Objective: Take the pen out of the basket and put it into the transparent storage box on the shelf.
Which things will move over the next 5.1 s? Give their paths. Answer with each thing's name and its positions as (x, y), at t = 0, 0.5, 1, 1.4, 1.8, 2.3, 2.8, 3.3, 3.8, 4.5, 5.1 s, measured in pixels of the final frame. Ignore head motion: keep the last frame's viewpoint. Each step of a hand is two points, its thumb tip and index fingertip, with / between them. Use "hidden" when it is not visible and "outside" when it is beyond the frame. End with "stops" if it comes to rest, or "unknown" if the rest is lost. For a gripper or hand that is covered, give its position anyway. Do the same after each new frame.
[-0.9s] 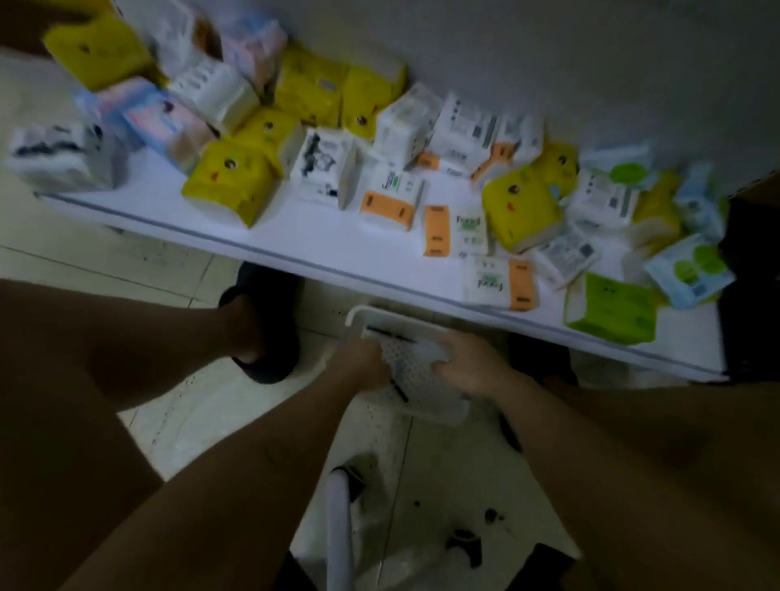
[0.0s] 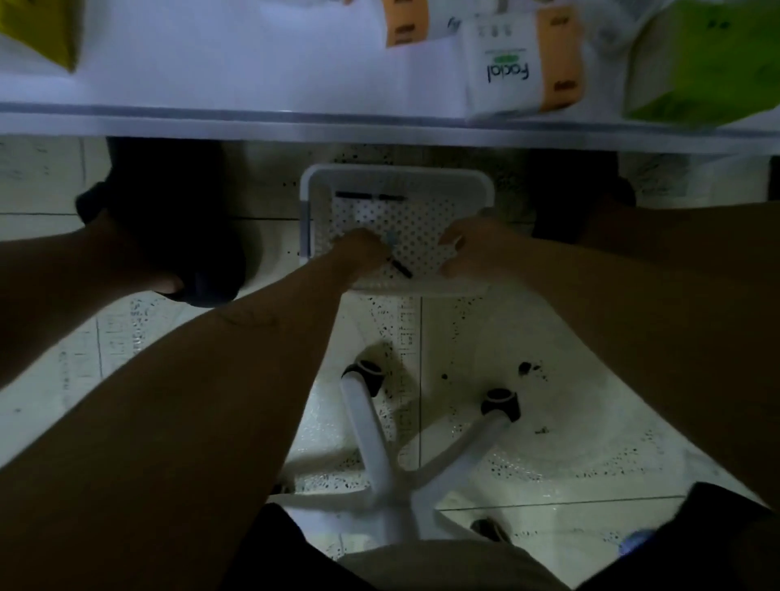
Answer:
black pen with clear cap: (369, 196) (369, 196) (369, 196) (371, 199) (380, 220) (390, 246) (389, 274) (436, 204) hidden hidden hidden
black pen with clear cap: (397, 266) (397, 266) (400, 238) (447, 255) (448, 265) (451, 277) (434, 281) (504, 222) hidden hidden hidden
left hand: (403, 246)/(378, 242) (395, 220)/(394, 225) (392, 217)/(392, 212) (396, 239)/(396, 212) (387, 240)/(389, 221) (392, 247)/(387, 248) (395, 271)/(414, 211) (488, 160)/(495, 59) unknown
right hand: (439, 268)/(440, 236) (409, 264)/(413, 241) (393, 255)/(395, 255) (443, 241)/(426, 225) (436, 232)/(427, 230) (439, 256)/(450, 243) (424, 249)/(432, 205) (505, 165)/(532, 87) unknown

